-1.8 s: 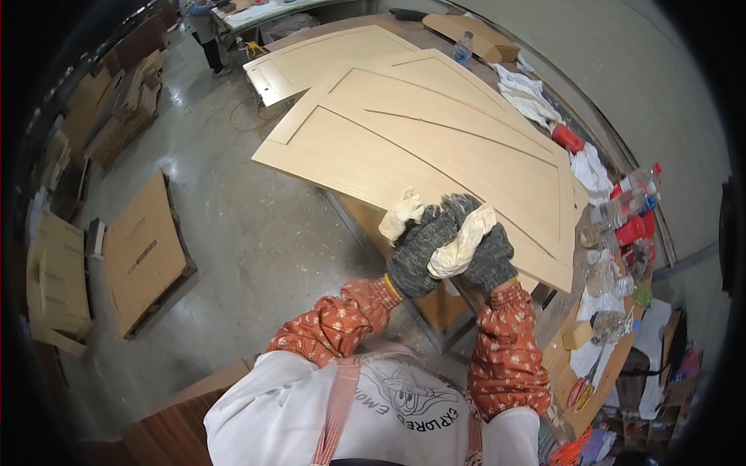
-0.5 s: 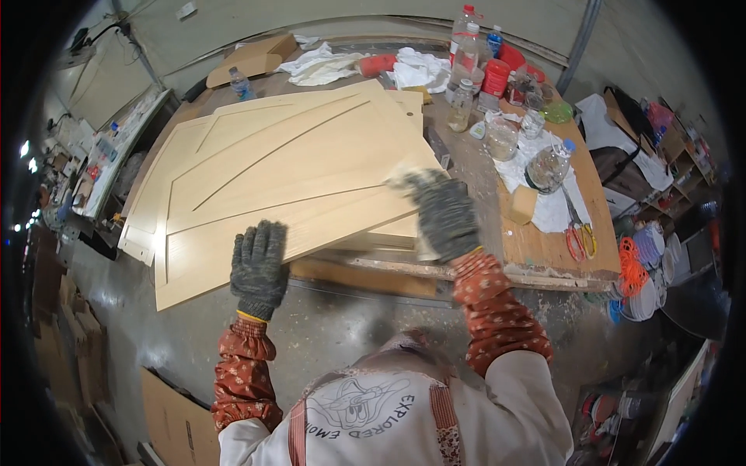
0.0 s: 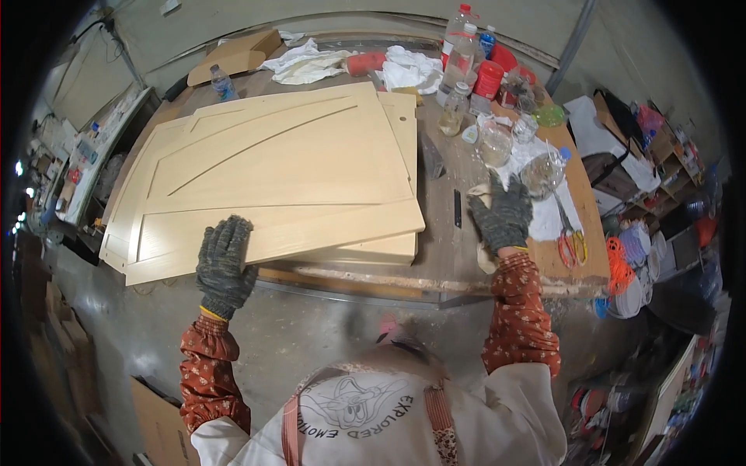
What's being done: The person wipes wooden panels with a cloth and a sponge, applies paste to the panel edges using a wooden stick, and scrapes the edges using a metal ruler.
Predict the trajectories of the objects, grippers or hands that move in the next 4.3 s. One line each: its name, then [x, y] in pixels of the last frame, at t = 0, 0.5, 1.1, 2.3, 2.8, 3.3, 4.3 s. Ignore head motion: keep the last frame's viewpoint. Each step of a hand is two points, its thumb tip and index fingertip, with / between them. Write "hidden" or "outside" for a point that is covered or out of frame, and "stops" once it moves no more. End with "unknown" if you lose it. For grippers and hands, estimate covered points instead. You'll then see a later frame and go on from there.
cream wiping cloth: [484, 227] [477, 213] stops
grey sandpaper pad: [431, 157] [436, 161] [472, 164] [422, 186] [408, 167] [416, 182] [441, 179]
left hand: [249, 259]/[245, 221] [288, 248]/[301, 216] [326, 261]/[327, 209] [355, 205]/[356, 167] [354, 211]/[360, 178] stops
right hand: [477, 195]/[498, 168] [452, 167]/[448, 157] [452, 189]/[449, 169] [433, 211]/[415, 187] [415, 199]/[399, 175] [426, 221]/[411, 202] [439, 207]/[435, 192]

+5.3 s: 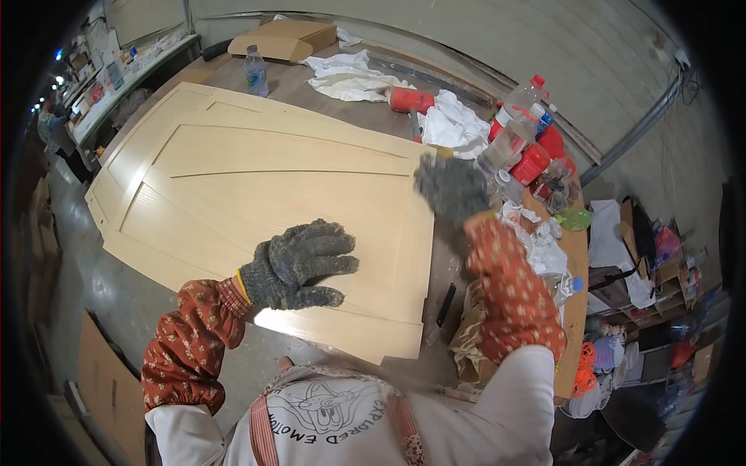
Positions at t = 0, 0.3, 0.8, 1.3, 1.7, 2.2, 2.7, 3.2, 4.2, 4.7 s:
grey sandpaper pad: [429, 167] [420, 242] [424, 211] [448, 300] [424, 241] [441, 172] hidden hidden [404, 136] [454, 175]
left hand: [336, 297]/[353, 263] [336, 300]/[351, 266] [337, 300]/[353, 266] [336, 297]/[350, 263] [331, 299]/[350, 263] [341, 295]/[356, 260] [195, 248]/[185, 231] [192, 249]/[193, 233] [177, 245]/[181, 232] [180, 251]/[185, 238]
right hand: [421, 193]/[425, 177] [411, 258]/[411, 240] [419, 228]/[418, 212] [449, 306]/[463, 285] [423, 256]/[429, 236] [439, 179]/[444, 169] [427, 157]/[438, 144] [299, 110]/[308, 109] [387, 156]/[386, 136] [261, 130]/[264, 118]

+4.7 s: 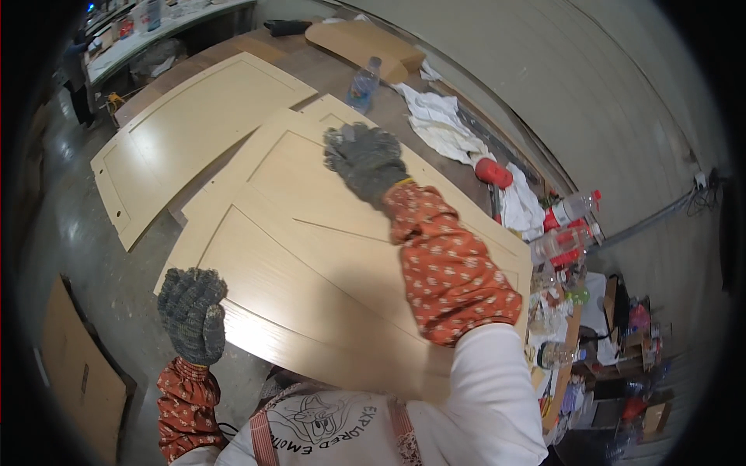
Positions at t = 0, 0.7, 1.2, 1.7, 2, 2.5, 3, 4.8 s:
cream wiping cloth: [529, 383] [529, 383] [532, 374] [575, 318] [522, 261] [325, 167] [458, 209] [349, 145]
grey sandpaper pad: [515, 263] [540, 310] [518, 325] stops
left hand: [212, 306]/[218, 286] [201, 235]/[204, 211] [196, 177]/[203, 157] [232, 172]/[225, 152] [242, 179]/[236, 157] [242, 188]/[244, 167] [244, 186]/[247, 165] [229, 231]/[230, 201]
right hand: [336, 159]/[342, 142] [536, 317]/[541, 301] [499, 370]/[520, 354] [572, 309]/[580, 294] [512, 260]/[514, 243] [315, 174]/[319, 159] [450, 235]/[455, 236] [352, 167]/[356, 165]

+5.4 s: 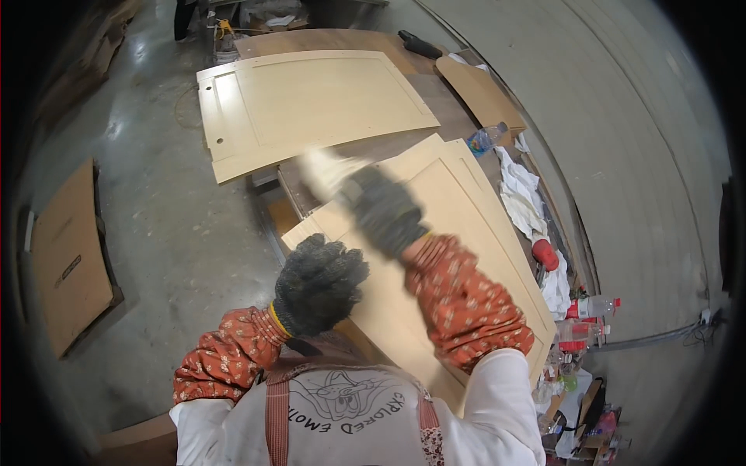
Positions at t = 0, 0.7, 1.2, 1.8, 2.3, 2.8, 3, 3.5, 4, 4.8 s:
cream wooden panel with curved grooves: [431, 274] [431, 274] [431, 274] [431, 274] [431, 274] [415, 290] [414, 305] [425, 308] [434, 314] [449, 301]
cream wiping cloth: [330, 175] [267, 241] [342, 216] [211, 120] [139, 269] [211, 345] [217, 347] [192, 326] [184, 324] [224, 345]
grey sandpaper pad: hidden hidden hidden [531, 392] [537, 375] [545, 347] [432, 220] [412, 160] [400, 147] [388, 128]
left hand: [349, 293]/[360, 272] [335, 310]/[326, 273] [373, 190]/[397, 173] [276, 80]/[288, 71] [166, 215]/[166, 191] [228, 288]/[243, 275] [266, 299]/[274, 283] [260, 335]/[285, 317] [245, 312]/[268, 294] [270, 351]/[294, 330]
right hand: [345, 199]/[342, 181] [307, 265]/[308, 241] [421, 312]/[439, 281] [508, 455]/[513, 455] [510, 378]/[518, 370] [527, 356]/[555, 326] [423, 257]/[440, 217] [406, 190]/[423, 163] [401, 177]/[410, 149] [401, 153]/[398, 133]

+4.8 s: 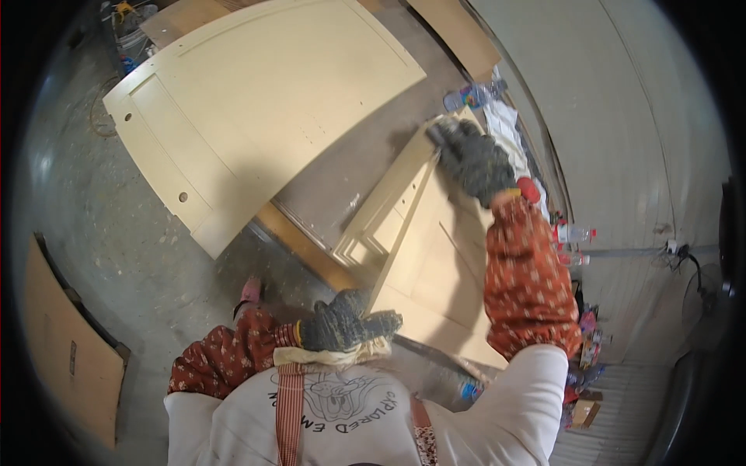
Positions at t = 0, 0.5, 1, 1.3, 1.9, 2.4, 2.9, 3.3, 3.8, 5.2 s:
cream wooden panel with curved grooves: [460, 245] [470, 238] [460, 249] [468, 223] [462, 249] [462, 249] [462, 249] [462, 249] [462, 249] [450, 259]
cream wiping cloth: [338, 353] [326, 350] [386, 360] [371, 373] [336, 233] [329, 205] [400, 219] [388, 321] [457, 354] [472, 403]
grey sandpaper pad: [441, 135] [361, 288] [429, 222] [358, 306] hidden hidden hidden hidden [452, 407] [511, 341]
left hand: [380, 342]/[392, 319] [402, 314]/[403, 301] [397, 327]/[418, 310] [411, 322]/[421, 310] [403, 181]/[409, 155] [393, 173]/[397, 160] [453, 186]/[463, 171] [425, 289]/[444, 272] [485, 336]/[494, 322] [475, 389]/[472, 380]
right hand: [445, 150]/[437, 127] [370, 280]/[365, 242] [418, 249]/[421, 220] [366, 344]/[350, 315] [357, 355]/[360, 331] [339, 333]/[345, 304] [307, 316]/[333, 296] [403, 390]/[419, 382] [435, 413]/[451, 406] [526, 244]/[526, 233]

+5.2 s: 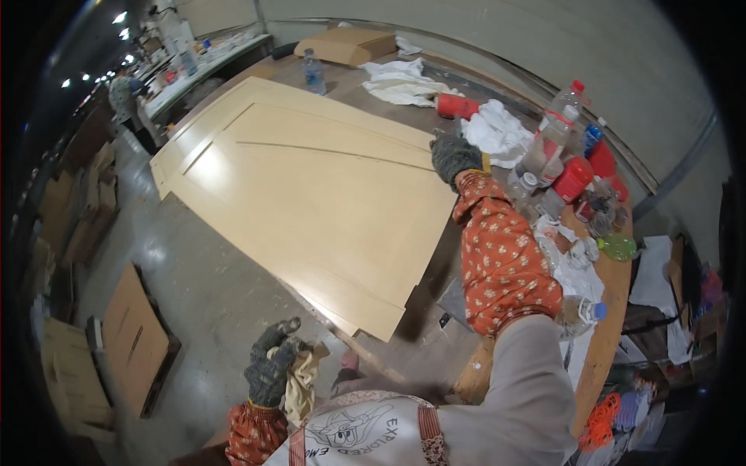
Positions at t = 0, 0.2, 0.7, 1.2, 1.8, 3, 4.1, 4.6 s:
cream wooden panel with curved grooves: [326, 198] [316, 205] [331, 233] [344, 228] [344, 226] [329, 217] [326, 221] [297, 235]
cream wiping cloth: [303, 379] [308, 367] [244, 352] [246, 349] [245, 352] [270, 349] [284, 344] [294, 381]
yellow sponge block: [496, 336] [496, 336] [496, 336] [496, 336] [497, 356] [293, 392] [282, 384] [330, 389]
left hand: [294, 342]/[296, 326] [296, 317]/[296, 301] [244, 288]/[253, 282] [241, 294]/[249, 283] [247, 291]/[264, 280] [268, 297]/[276, 283] [274, 289]/[283, 273] [288, 350]/[293, 316]
right hand: [434, 144]/[439, 135] [429, 151]/[434, 143] [463, 258]/[461, 226] [513, 347]/[511, 314] [502, 387]/[514, 329] [300, 413]/[278, 403] [292, 405]/[277, 387] [354, 408]/[326, 395]

